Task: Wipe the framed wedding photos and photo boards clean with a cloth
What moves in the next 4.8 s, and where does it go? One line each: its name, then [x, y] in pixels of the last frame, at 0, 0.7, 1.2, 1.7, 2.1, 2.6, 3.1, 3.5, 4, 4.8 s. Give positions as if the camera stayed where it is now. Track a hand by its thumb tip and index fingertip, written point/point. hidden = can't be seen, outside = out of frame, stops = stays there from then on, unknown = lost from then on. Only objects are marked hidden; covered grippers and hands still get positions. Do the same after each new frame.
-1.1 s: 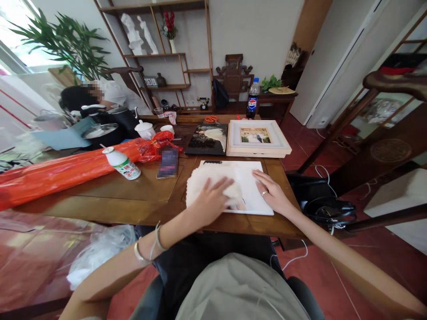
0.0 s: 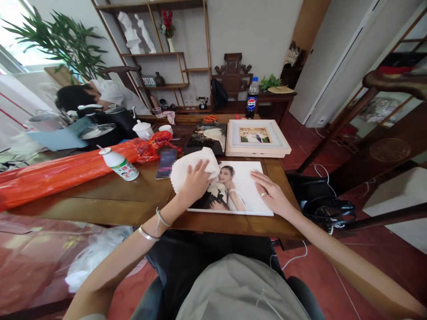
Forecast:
white cleaning cloth: [194, 170] [201, 167] [218, 200] [207, 164] [219, 208] [206, 165] [223, 208] [206, 168] [230, 204] [229, 190]
left hand: [211, 177]/[211, 174] [215, 178]/[215, 175] [231, 230]/[232, 224] [211, 171]/[216, 170] [227, 241]/[229, 233] [219, 174]/[217, 170] [228, 236]/[233, 234] [215, 179]/[217, 176] [241, 228]/[239, 226] [239, 212]/[240, 211]

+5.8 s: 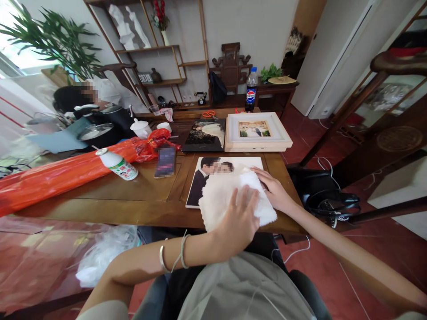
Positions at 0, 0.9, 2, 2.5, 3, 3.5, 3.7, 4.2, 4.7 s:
white cleaning cloth: [235, 200] [223, 162] [208, 164] [217, 196] [207, 160] [217, 204] [216, 199] [211, 168] [212, 196]
left hand: [257, 218]/[258, 205] [237, 164]/[229, 171] [213, 177]/[210, 175] [213, 217]/[224, 218] [206, 171]/[208, 170] [222, 226]/[227, 220] [216, 222]/[226, 218] [217, 183]/[223, 180] [217, 218]/[222, 217]

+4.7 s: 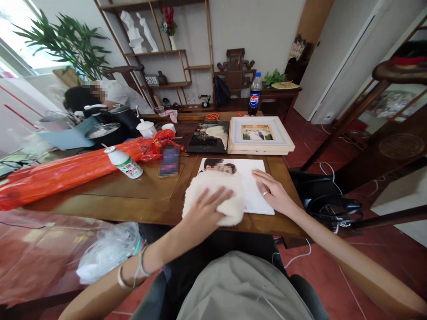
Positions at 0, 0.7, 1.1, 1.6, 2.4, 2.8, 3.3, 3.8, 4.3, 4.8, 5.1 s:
white cleaning cloth: [214, 196] [219, 198] [221, 167] [231, 173] [226, 169] [243, 208] [229, 170] [239, 164] [212, 164] [230, 209] [211, 169]
left hand: [219, 218]/[223, 217] [228, 222]/[229, 217] [232, 180]/[231, 178] [242, 189]/[239, 187] [240, 182]/[239, 179] [263, 230]/[262, 216] [247, 180]/[244, 181] [255, 172]/[255, 172] [223, 174]/[222, 171] [237, 242]/[241, 235] [221, 180]/[223, 176]

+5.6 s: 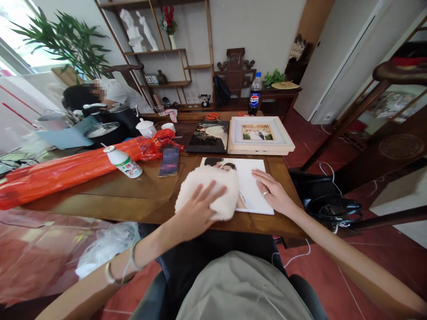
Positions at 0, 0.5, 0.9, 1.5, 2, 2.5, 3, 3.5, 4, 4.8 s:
white cleaning cloth: [207, 192] [210, 168] [219, 191] [212, 167] [220, 208] [216, 165] [228, 206] [222, 166] [212, 211] [223, 206]
left hand: [217, 218]/[216, 216] [217, 184]/[216, 182] [217, 214]/[228, 213] [215, 180]/[219, 177] [224, 235]/[229, 229] [224, 177]/[228, 172] [232, 235]/[242, 225] [233, 180]/[235, 174] [216, 241]/[220, 237] [230, 236]/[234, 227]

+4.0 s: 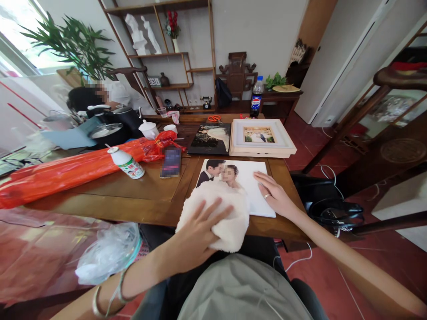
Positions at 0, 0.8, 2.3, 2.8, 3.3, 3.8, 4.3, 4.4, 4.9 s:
white cleaning cloth: [214, 213] [225, 208] [236, 198] [241, 211] [240, 167] [230, 168] [239, 207] [236, 198] [224, 167]
left hand: [218, 244]/[222, 239] [232, 239]/[236, 230] [253, 218]/[249, 208] [260, 228]/[260, 215] [255, 170]/[250, 175] [244, 177]/[245, 176] [255, 234]/[251, 229] [250, 220]/[248, 213] [229, 176]/[232, 175]

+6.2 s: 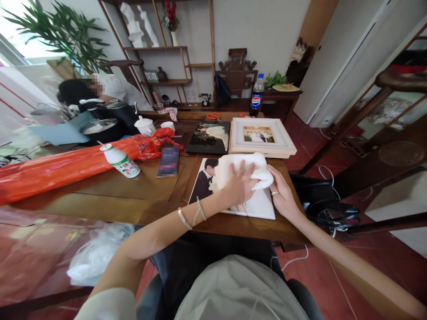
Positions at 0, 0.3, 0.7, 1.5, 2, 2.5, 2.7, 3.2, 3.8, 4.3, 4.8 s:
white cleaning cloth: [243, 172] [242, 197] [200, 187] [199, 190] [194, 187] [190, 184] [188, 183] [185, 182] [183, 181] [192, 182] [193, 184]
white wedding photo board: [232, 188] [232, 188] [232, 188] [239, 189] [260, 175] [263, 182] [264, 185] [255, 186] [241, 186] [240, 185] [237, 185]
left hand: [253, 189]/[258, 180] [252, 219]/[252, 215] [203, 210]/[212, 206] [215, 210]/[210, 205] [203, 207]/[203, 199] [193, 201]/[196, 199] [192, 200]/[196, 196] [191, 199]/[193, 197] [191, 196]/[193, 188] [196, 200]/[199, 197] [194, 203]/[201, 198]
right hand: [269, 181]/[266, 167] [273, 176]/[273, 165] [274, 175]/[273, 168] [264, 214]/[254, 193] [279, 188]/[292, 178] unknown

